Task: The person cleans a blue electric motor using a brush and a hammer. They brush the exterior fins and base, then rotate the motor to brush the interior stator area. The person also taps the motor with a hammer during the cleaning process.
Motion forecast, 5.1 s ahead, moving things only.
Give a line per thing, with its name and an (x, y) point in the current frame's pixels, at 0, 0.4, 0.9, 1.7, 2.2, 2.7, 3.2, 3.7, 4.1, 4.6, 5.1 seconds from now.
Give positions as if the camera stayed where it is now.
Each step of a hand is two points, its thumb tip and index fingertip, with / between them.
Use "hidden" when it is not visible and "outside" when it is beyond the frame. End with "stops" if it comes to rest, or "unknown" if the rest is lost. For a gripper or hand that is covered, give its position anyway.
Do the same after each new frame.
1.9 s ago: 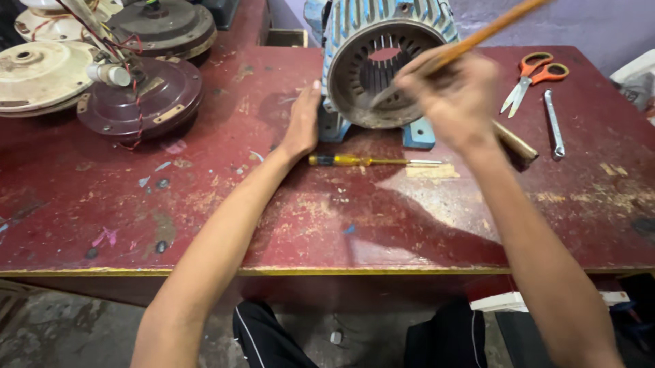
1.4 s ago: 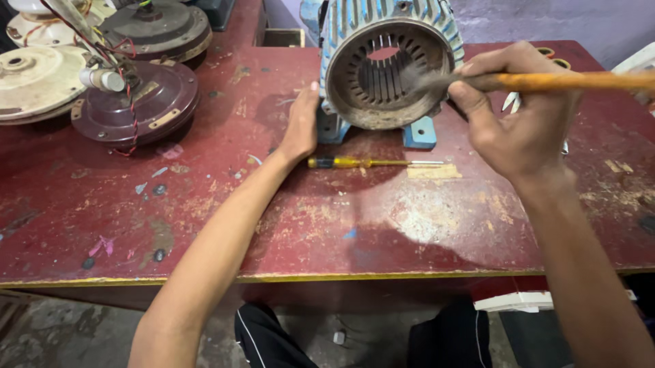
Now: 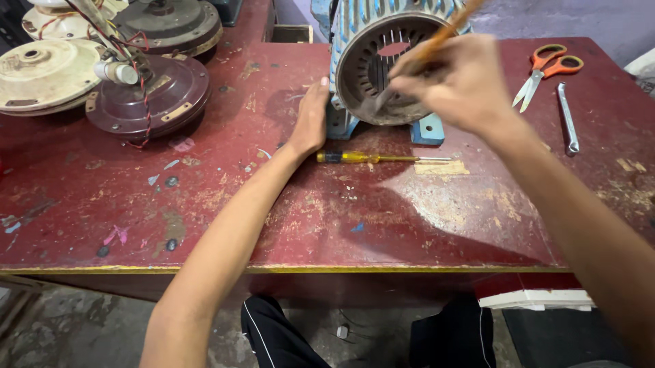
long orange-handled brush: (437, 43) (460, 58) (457, 61) (454, 53) (454, 35) (433, 22) (380, 168) (359, 167) (341, 138) (555, 4) (456, 151)
right hand: (398, 86)/(391, 75) (396, 99)/(392, 89) (399, 92)/(391, 85) (403, 98)/(387, 99) (426, 85)/(415, 84) (424, 70)/(414, 68) (409, 134)/(392, 120) (412, 148)/(402, 120) (389, 144)/(377, 118) (532, 40)/(536, 49) (503, 107)/(501, 100)

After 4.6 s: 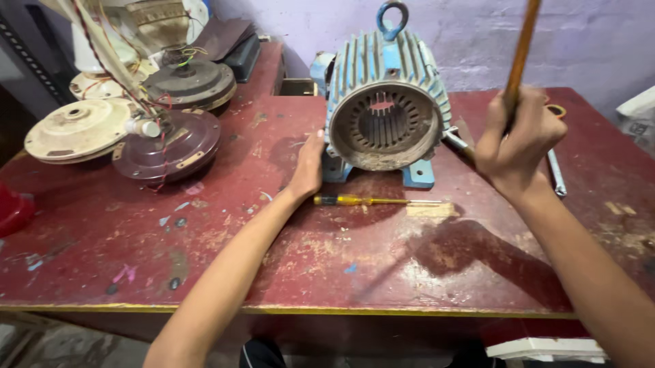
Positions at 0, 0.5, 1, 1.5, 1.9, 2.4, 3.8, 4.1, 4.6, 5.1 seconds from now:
long orange-handled brush: (518, 66) (451, 191) stops
yellow-handled screwdriver: (367, 201) (367, 201) (367, 201) (367, 201) (367, 201) (367, 201) (367, 201) (367, 201) (363, 199) (473, 127)
green-backed sandpaper strip: (464, 128) (464, 128) (464, 128) (464, 128) (480, 119) (464, 98) (373, 152) (371, 167) (383, 178) (399, 190)
right hand: (497, 98)/(503, 105) (487, 151)/(486, 145) (531, 136)/(505, 121) (492, 120)/(493, 116) (480, 130)/(488, 116) (469, 101)/(461, 99) (396, 159)/(380, 152) (389, 173)/(374, 167) (368, 210)/(363, 196) (450, 133)/(462, 138)

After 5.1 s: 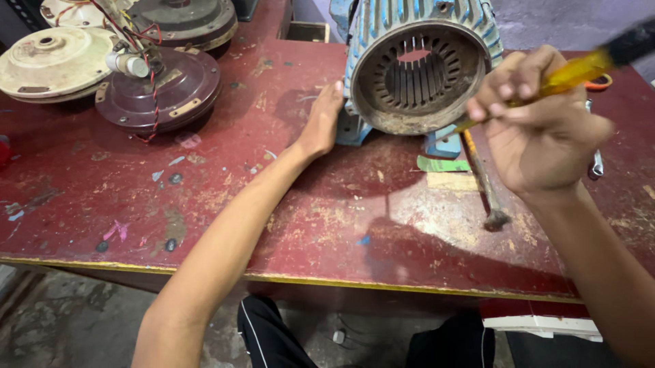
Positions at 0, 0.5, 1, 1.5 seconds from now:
yellow-handled screwdriver: (542, 90) (503, 111) (557, 120) (470, 100)
right hand: (510, 96)/(524, 104) (479, 93)/(483, 126) (506, 98)/(506, 134) (440, 87)/(439, 122)

